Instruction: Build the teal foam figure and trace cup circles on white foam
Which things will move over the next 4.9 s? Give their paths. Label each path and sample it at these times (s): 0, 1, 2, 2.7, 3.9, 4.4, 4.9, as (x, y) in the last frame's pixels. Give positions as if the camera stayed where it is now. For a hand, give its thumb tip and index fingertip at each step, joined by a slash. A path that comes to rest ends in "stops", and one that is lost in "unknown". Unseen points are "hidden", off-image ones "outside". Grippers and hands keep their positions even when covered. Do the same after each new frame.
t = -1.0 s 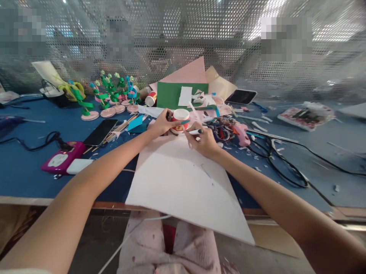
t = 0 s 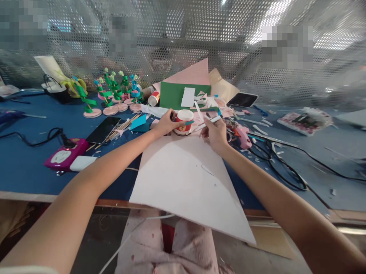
white marker pen: (208, 123) (206, 117) (202, 114) (203, 114) (203, 115) (201, 115) (196, 113)
right hand: (203, 116)/(209, 123) (201, 110)/(205, 115) (199, 113)/(201, 113) (199, 112)/(202, 113) (201, 114)/(205, 117) (199, 111)/(201, 116) (191, 112)/(193, 114)

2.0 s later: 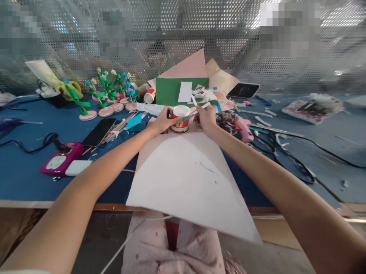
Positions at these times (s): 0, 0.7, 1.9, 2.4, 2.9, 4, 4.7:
white marker pen: (200, 109) (201, 109) (201, 110) (199, 110) (194, 108) (196, 108) (189, 106)
right hand: (196, 108)/(199, 108) (196, 107)/(200, 108) (199, 109)/(202, 112) (196, 106)/(199, 111) (189, 107)/(191, 110) (191, 106)/(194, 108) (184, 106)/(187, 106)

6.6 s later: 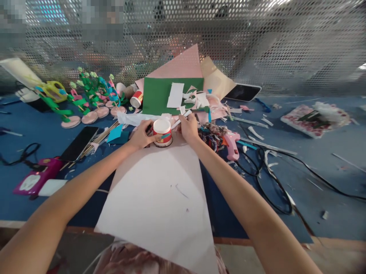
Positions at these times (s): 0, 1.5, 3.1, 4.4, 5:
white marker pen: (182, 118) (182, 119) (181, 119) (160, 150) (156, 152)
right hand: (179, 116)/(182, 117) (181, 117)/(185, 121) (180, 115)/(181, 118) (154, 150)/(155, 151) (149, 151)/(151, 153)

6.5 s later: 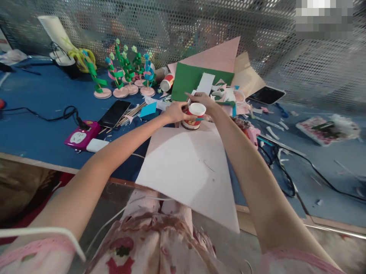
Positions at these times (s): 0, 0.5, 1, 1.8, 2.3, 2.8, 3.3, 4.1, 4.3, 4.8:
white marker pen: (192, 96) (189, 97) (197, 95) (218, 108) (221, 117) (181, 138) (181, 133) (176, 129) (176, 131) (194, 141)
right hand: (185, 96)/(191, 101) (181, 100)/(188, 102) (189, 97)/(196, 101) (213, 101)/(216, 113) (219, 111)/(220, 120) (184, 137)/(176, 136) (183, 135)/(178, 134) (178, 127)/(176, 130) (177, 130)/(175, 130) (192, 139)/(187, 138)

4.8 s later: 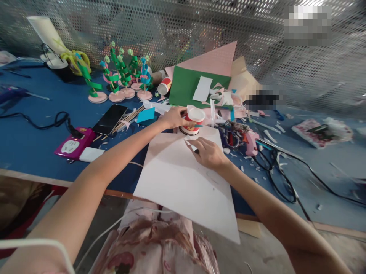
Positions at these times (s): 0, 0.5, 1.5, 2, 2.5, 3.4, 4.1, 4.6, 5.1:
red and white paper cup: (194, 120) (196, 121) (196, 120) (194, 122) (194, 121) (167, 97) (172, 97) stops
white marker pen: (193, 148) (220, 127) (211, 108) (210, 106) (210, 105) (225, 122) (222, 128) (219, 128) (210, 128)
left hand: (197, 126)/(186, 120) (196, 125)/(186, 120) (195, 124)/(186, 119) (196, 125)/(186, 119) (195, 125)/(183, 119) (165, 98)/(160, 93) (187, 121)/(189, 120) (189, 124)/(195, 119) (192, 123)/(186, 129)
right hand: (191, 146)/(187, 145) (218, 123)/(216, 131) (201, 101)/(206, 111) (184, 103)/(191, 106) (199, 102)/(208, 111) (239, 112)/(229, 123) (236, 122)/(221, 125) (234, 123)/(221, 127) (223, 130)/(212, 133)

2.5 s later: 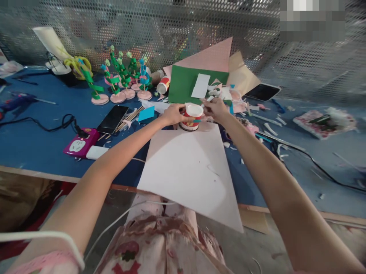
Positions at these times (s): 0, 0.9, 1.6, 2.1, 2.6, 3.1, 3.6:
red and white paper cup: (192, 116) (166, 96) (170, 95) stops
white marker pen: (208, 101) (222, 116) (219, 122) (217, 122) (208, 123) (230, 110) hidden
left hand: (194, 121)/(183, 116) (165, 97)/(159, 92) (186, 117)/(189, 117) (188, 120)/(194, 115) (190, 119)/(185, 125) (185, 103)/(184, 107) (174, 122)/(164, 108)
right hand: (197, 99)/(207, 107) (235, 106)/(227, 118) (233, 115)/(219, 120) (231, 116)/(219, 121) (220, 124)/(211, 128) (230, 114)/(226, 118) (221, 137)/(228, 129)

